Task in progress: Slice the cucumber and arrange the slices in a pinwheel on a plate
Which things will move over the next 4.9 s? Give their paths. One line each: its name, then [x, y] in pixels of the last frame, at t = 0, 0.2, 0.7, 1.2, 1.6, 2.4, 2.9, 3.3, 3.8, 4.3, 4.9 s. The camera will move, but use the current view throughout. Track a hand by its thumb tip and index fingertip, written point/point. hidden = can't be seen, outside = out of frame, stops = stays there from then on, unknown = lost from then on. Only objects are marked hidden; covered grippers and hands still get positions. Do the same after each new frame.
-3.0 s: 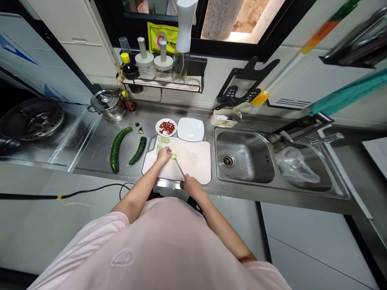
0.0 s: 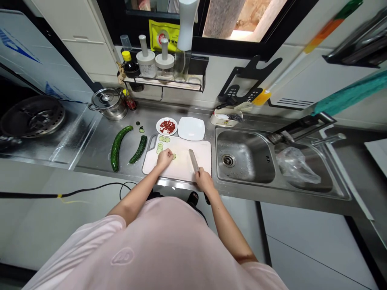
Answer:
kitchen knife: [195, 163] [195, 162] [195, 162] [194, 161] [194, 162] [193, 161] [193, 161] [193, 160] [185, 166] [183, 166] [182, 167]
round cucumber slice: [174, 156] [169, 156] [160, 153] hidden hidden [158, 154] stops
round cucumber slice: [167, 139] [167, 139] [167, 139] [167, 139] [167, 140] [176, 155] stops
left hand: [173, 156]/[172, 156] [168, 155]/[167, 156] [157, 155]/[157, 154] [165, 145]/[165, 141] [167, 142]/[167, 139] [175, 155]/[175, 153] [172, 155]/[175, 153] [172, 154]/[174, 152] stops
right hand: [198, 173]/[198, 172] [198, 172]/[198, 172] [197, 172]/[198, 172] [196, 169]/[197, 171] [196, 169]/[197, 172] [196, 169]/[197, 171] [196, 169]/[197, 171] [196, 169]/[197, 171] [190, 174]/[190, 176] [188, 175]/[189, 176] [187, 178]/[187, 177]

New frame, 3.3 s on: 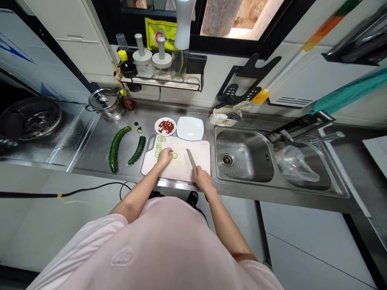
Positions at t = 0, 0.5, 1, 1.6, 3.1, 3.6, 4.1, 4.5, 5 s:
kitchen knife: [192, 160] [184, 166] [182, 166] stops
right hand: [195, 169]/[196, 171] [189, 175]/[189, 176] [187, 175]/[188, 176] [186, 178]/[186, 177] [185, 176]/[184, 174] [187, 180]/[186, 178] [186, 178]/[185, 177] stops

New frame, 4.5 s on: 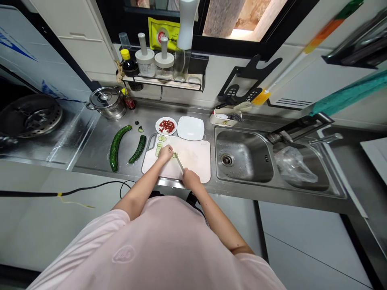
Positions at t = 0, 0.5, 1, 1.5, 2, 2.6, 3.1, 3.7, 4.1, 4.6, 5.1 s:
kitchen knife: [180, 164] [180, 164] [183, 168] [180, 164] [180, 164] [183, 168] [181, 165] [180, 164] [182, 167] [192, 162] [194, 160]
right hand: [186, 175]/[185, 174] [185, 175]/[184, 174] [188, 180]/[187, 179] [185, 176]/[185, 174] [186, 176]/[185, 174] [189, 181]/[187, 179] [186, 177]/[185, 175] [185, 175]/[184, 174] [187, 179]/[186, 178] [195, 174]/[197, 173] [195, 170]/[198, 170]

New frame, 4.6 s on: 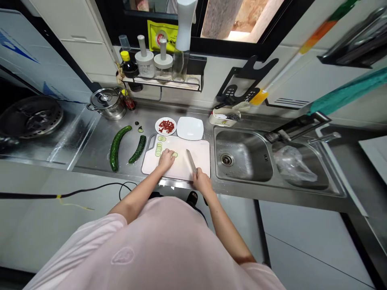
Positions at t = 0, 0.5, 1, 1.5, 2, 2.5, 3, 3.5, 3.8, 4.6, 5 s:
kitchen knife: [192, 162] [193, 160] [193, 159] [192, 159] [192, 159] [193, 159] [191, 158] [185, 163] stops
round cucumber slice: [175, 155] [175, 156] [159, 157] stops
round cucumber slice: [163, 139] [163, 139] [163, 139] [163, 139] [163, 139] [163, 140] [176, 153] stops
left hand: [174, 156]/[175, 153] [174, 155]/[174, 155] [157, 157]/[157, 155] [157, 156]/[157, 155] [163, 142]/[162, 138] [162, 140]/[163, 139] [175, 153]/[176, 150] stops
right hand: [195, 173]/[196, 172] [195, 169]/[197, 169] [194, 169]/[196, 169] [194, 167]/[196, 169] [194, 167]/[196, 169] [195, 167]/[196, 169] [194, 167]/[196, 169] [189, 171]/[191, 173] stops

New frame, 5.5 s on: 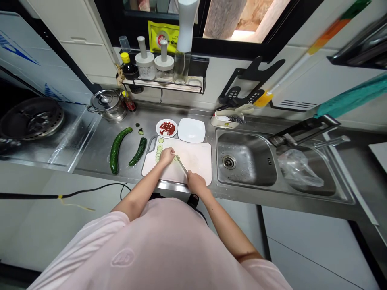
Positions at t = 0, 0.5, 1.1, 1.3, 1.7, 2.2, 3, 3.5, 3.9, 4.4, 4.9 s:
kitchen knife: [183, 167] [186, 170] [183, 167] [184, 167] [183, 166] [185, 170] [183, 166] [185, 170] [188, 174] [199, 165] [198, 163]
round cucumber slice: [177, 158] [177, 158] [177, 158] [177, 158] [176, 157] [177, 158] [177, 157] [177, 157] [177, 157] [178, 158] [167, 161]
left hand: [174, 155]/[174, 153] [174, 155]/[174, 153] [174, 155]/[174, 153] [174, 155]/[174, 153] [174, 155]/[174, 153] [174, 155]/[174, 153] [174, 155]/[174, 153] [173, 154]/[174, 153] [176, 158]/[177, 156] [175, 157]/[176, 157] [167, 161]/[166, 160]
right hand: [190, 177]/[188, 176] [192, 183]/[192, 182] [189, 177]/[189, 176] [190, 178]/[189, 177] [190, 178]/[189, 176] [193, 182]/[192, 181] [190, 178]/[189, 176] [192, 183]/[191, 181] [193, 183]/[194, 183] [202, 173]/[201, 175] [201, 172]/[201, 174]

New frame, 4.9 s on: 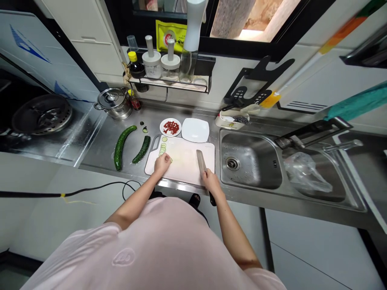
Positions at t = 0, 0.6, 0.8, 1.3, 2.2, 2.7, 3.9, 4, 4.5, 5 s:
kitchen knife: [201, 164] [202, 163] [201, 162] [201, 162] [191, 164] [186, 166] [185, 165] [185, 165] [187, 167] [188, 168]
round cucumber slice: [171, 160] [161, 159] stops
round cucumber slice: [164, 139] [164, 139] [164, 139] [164, 139] [180, 155] stops
left hand: [169, 160]/[169, 159] [160, 159]/[160, 157] [162, 148]/[161, 145] [165, 140]/[164, 137] [176, 153]/[177, 151] stops
right hand: [204, 172]/[204, 174] [203, 171]/[204, 173] [203, 170]/[204, 173] [202, 171]/[203, 172] [194, 173]/[196, 174] [191, 174]/[192, 174] [192, 176]/[190, 174] [192, 175]/[190, 174] [193, 178]/[193, 178] [194, 179]/[193, 179]

